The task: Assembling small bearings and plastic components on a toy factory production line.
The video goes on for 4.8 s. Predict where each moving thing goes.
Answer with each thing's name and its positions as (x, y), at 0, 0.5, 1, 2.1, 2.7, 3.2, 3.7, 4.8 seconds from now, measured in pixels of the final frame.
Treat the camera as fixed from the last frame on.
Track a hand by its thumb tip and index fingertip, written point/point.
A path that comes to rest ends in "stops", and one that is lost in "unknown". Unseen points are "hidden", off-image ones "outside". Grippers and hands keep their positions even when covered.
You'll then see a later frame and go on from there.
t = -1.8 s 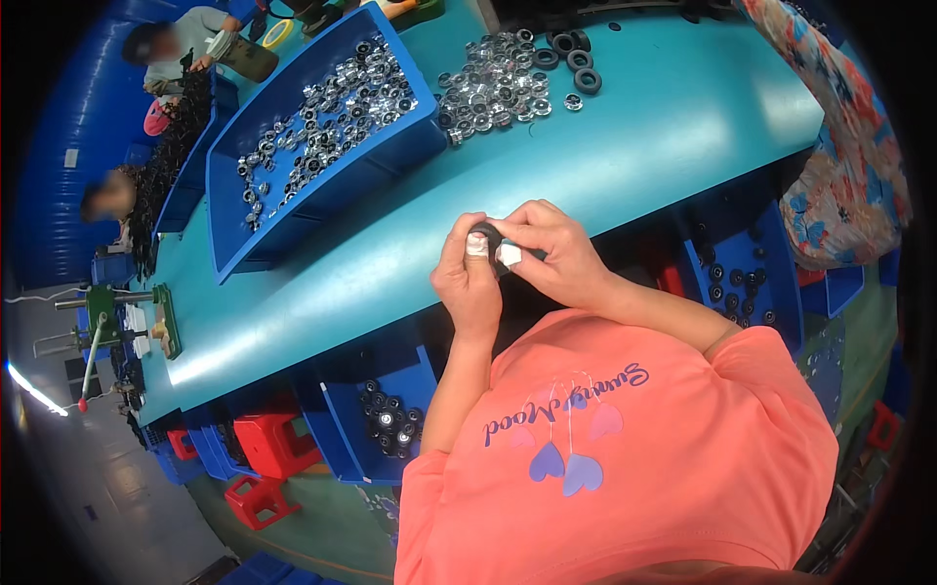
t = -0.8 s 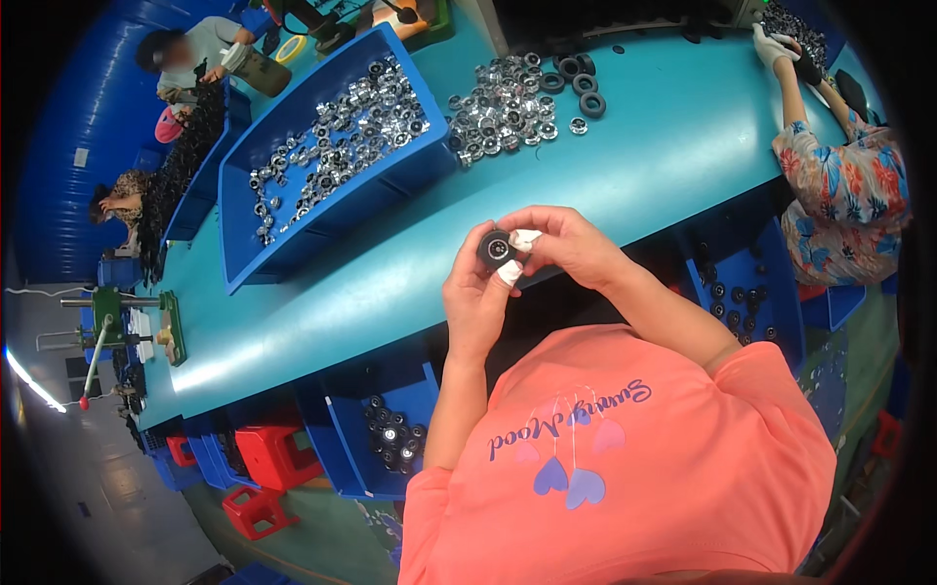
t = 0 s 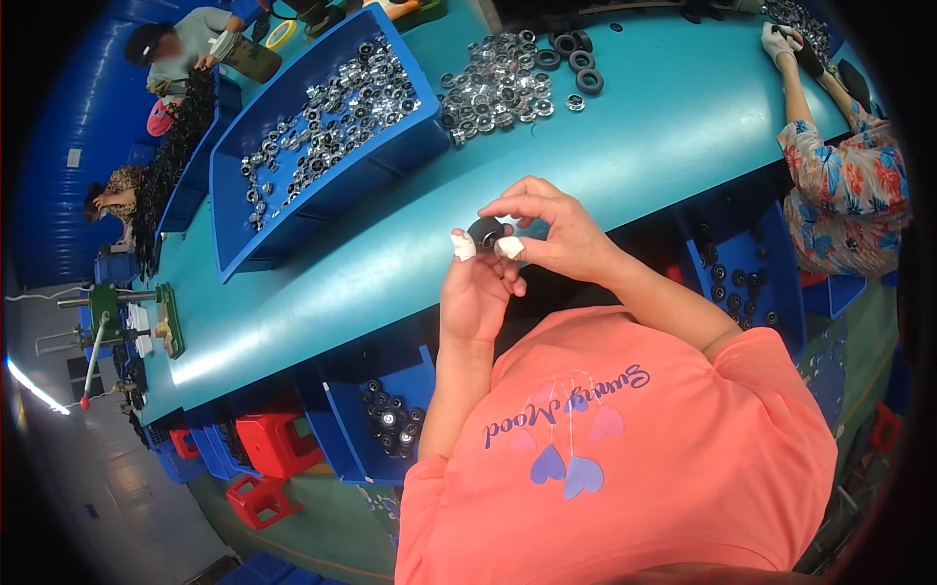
left hand: (448, 235)/(503, 230) (454, 234)/(514, 228) (465, 238)/(500, 237) (506, 255)/(477, 223) (506, 255)/(482, 219) (491, 252)/(480, 221) (498, 254)/(485, 218) (501, 249)/(478, 216)
right hand: (507, 245)/(485, 218) (503, 247)/(483, 230) (503, 248)/(487, 221) (509, 241)/(484, 215) (507, 227)/(491, 220) (504, 224)/(492, 220) (496, 222)/(488, 221) (494, 218)/(492, 225)

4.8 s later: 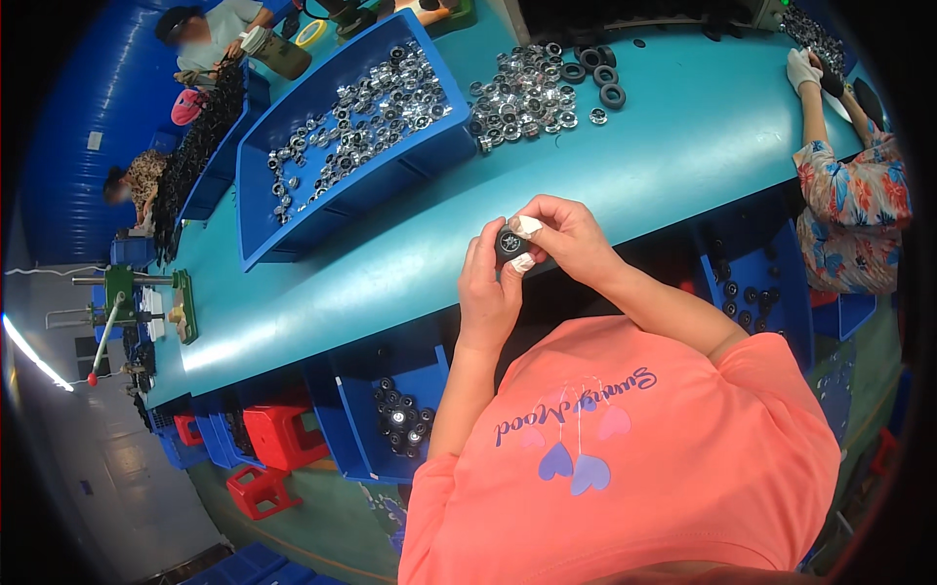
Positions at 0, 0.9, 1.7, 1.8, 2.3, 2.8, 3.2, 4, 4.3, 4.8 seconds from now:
black toy wheel with chrome hub: (511, 244) (511, 245) (496, 253) (503, 249) (501, 273) (510, 288) (513, 264) (509, 255) (501, 252) (509, 242)
left hand: (521, 254)/(501, 221) (527, 260)/(500, 219) (467, 261)/(500, 235) (480, 256)/(504, 230) (520, 284)/(479, 252) (523, 289)/(498, 286) (541, 291)/(497, 247) (531, 275)/(486, 233) (496, 250)/(492, 236) (515, 260)/(497, 223)
right hand: (516, 224)/(514, 231) (519, 237)/(512, 235) (518, 256)/(502, 227) (516, 256)/(500, 229) (527, 266)/(519, 256) (526, 280)/(530, 278) (529, 263)/(534, 261) (522, 236)/(503, 232) (525, 247)/(509, 251) (523, 240)/(518, 248)

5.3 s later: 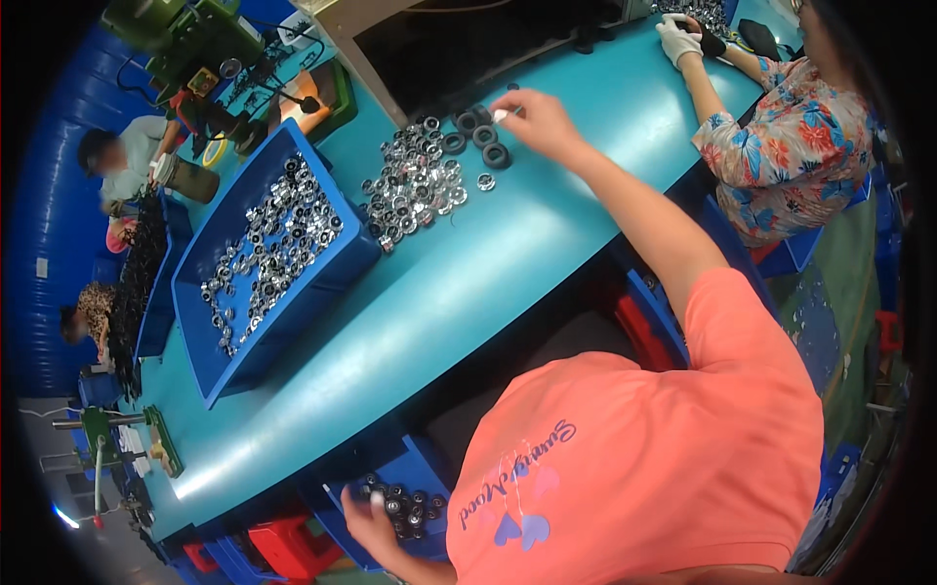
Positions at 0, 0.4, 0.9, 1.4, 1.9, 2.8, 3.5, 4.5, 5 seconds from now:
black rubber tire: hidden hidden (434, 232) (419, 297) (396, 326) (429, 328) (426, 347) stops
chrome wheel hub: (458, 196) (458, 196) (458, 196) (458, 196) (459, 198) (447, 321) (454, 302) (448, 321) (449, 322)
left hand: (372, 497)/(343, 486) (390, 391)/(375, 375) (452, 288)/(406, 250) (442, 305)/(408, 283) (370, 339)/(405, 312) (400, 340)/(418, 309) (418, 361)/(418, 322) (403, 362)/(413, 321) (415, 365)/(413, 323)
right hand: (493, 123)/(490, 114) (472, 91)/(479, 76) (454, 229)/(426, 216) (443, 264)/(425, 253) (468, 211)/(455, 194) (447, 324)/(438, 324) (462, 309)/(434, 300) (457, 340)/(439, 311) (458, 338)/(441, 313)

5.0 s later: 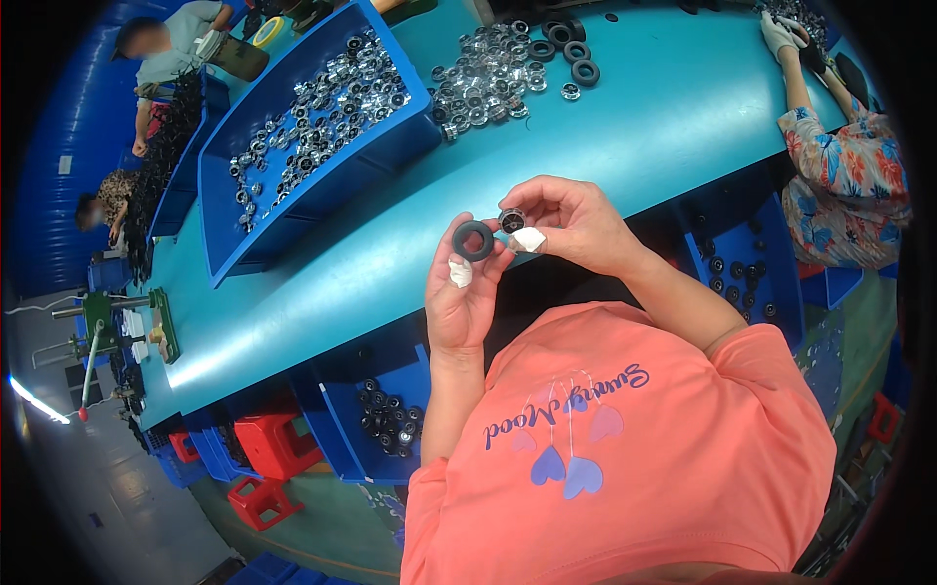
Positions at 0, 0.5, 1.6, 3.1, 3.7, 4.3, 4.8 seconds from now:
chrome wheel hub: (512, 221) (496, 243) hidden (490, 234) (486, 240) (471, 250) (477, 256)
left hand: (461, 261)/(465, 217) (488, 264)/(474, 221) (495, 255)/(487, 248) (467, 242)/(466, 221) (478, 252)/(466, 228) (478, 252)/(470, 228) (482, 248)/(474, 233)
right hand: (518, 242)/(504, 210) (509, 261)/(495, 228) (501, 233)/(493, 230) (499, 240)/(484, 217) (504, 249)/(488, 226) (504, 249)/(484, 223) (501, 250)/(484, 236)

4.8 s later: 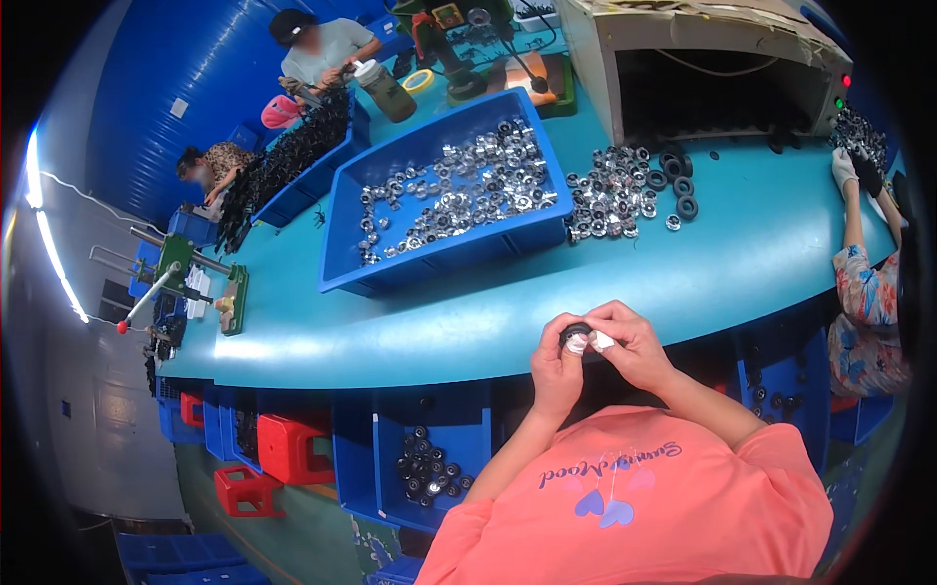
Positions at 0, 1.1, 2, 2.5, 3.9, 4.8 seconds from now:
black rubber tire: (577, 336) (586, 309) (595, 305) (603, 306) (590, 317) (592, 308)
chrome wheel hub: (577, 339) hidden (594, 304) hidden hidden (594, 308)
left hand: (579, 335)/(576, 321) (583, 311)/(584, 291) (607, 322)/(593, 280) (603, 314)/(598, 283) (606, 331)/(594, 296) (609, 325)/(596, 289)
right hand: (594, 340)/(583, 326) (597, 321)/(587, 302) (608, 303)/(595, 295) (602, 305)/(599, 291) (601, 317)/(591, 312) (608, 313)/(592, 299)

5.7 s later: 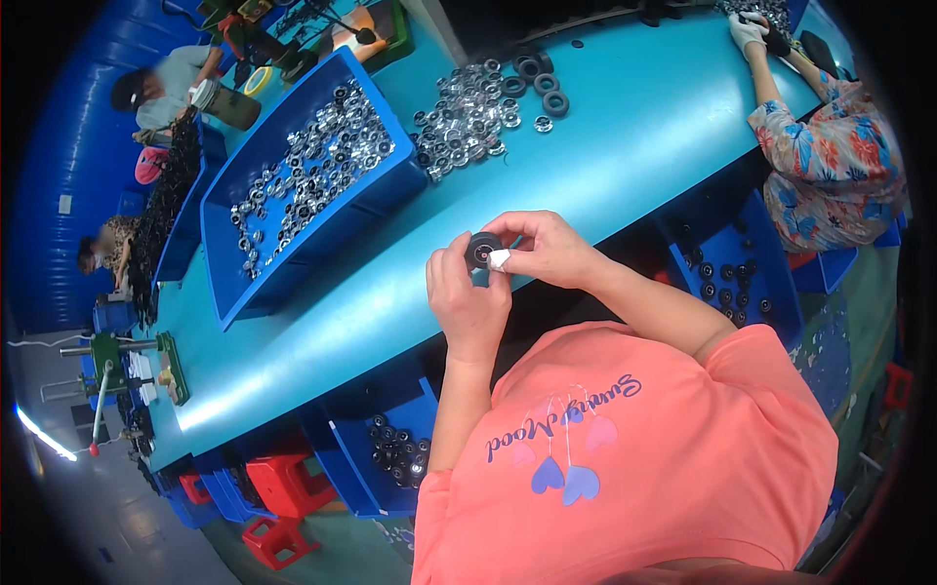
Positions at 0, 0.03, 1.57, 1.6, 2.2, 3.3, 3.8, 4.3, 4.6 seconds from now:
black rubber tire: (543, 63) (543, 63) (543, 63) (543, 63) (509, 217) (450, 262) (459, 268) stops
chrome wheel hub: (543, 124) (543, 124) (543, 124) (543, 124) (543, 124) (547, 128) (512, 236) (502, 246) (501, 250)
left hand: (490, 261)/(472, 237) (491, 260)/(474, 236) (365, 441)/(336, 436) (365, 442)/(337, 436) (507, 252)/(496, 213) (440, 281)/(440, 233) (429, 279)/(455, 235) (484, 276)/(439, 250) (486, 278)/(433, 247)
right hand: (490, 265)/(479, 245) (492, 263)/(481, 244) (565, 75)/(564, 65) (564, 68)/(565, 58) (518, 220)/(516, 213) (549, 137)/(544, 127) (521, 244)/(493, 224) (514, 257)/(491, 241) (511, 261)/(488, 244)

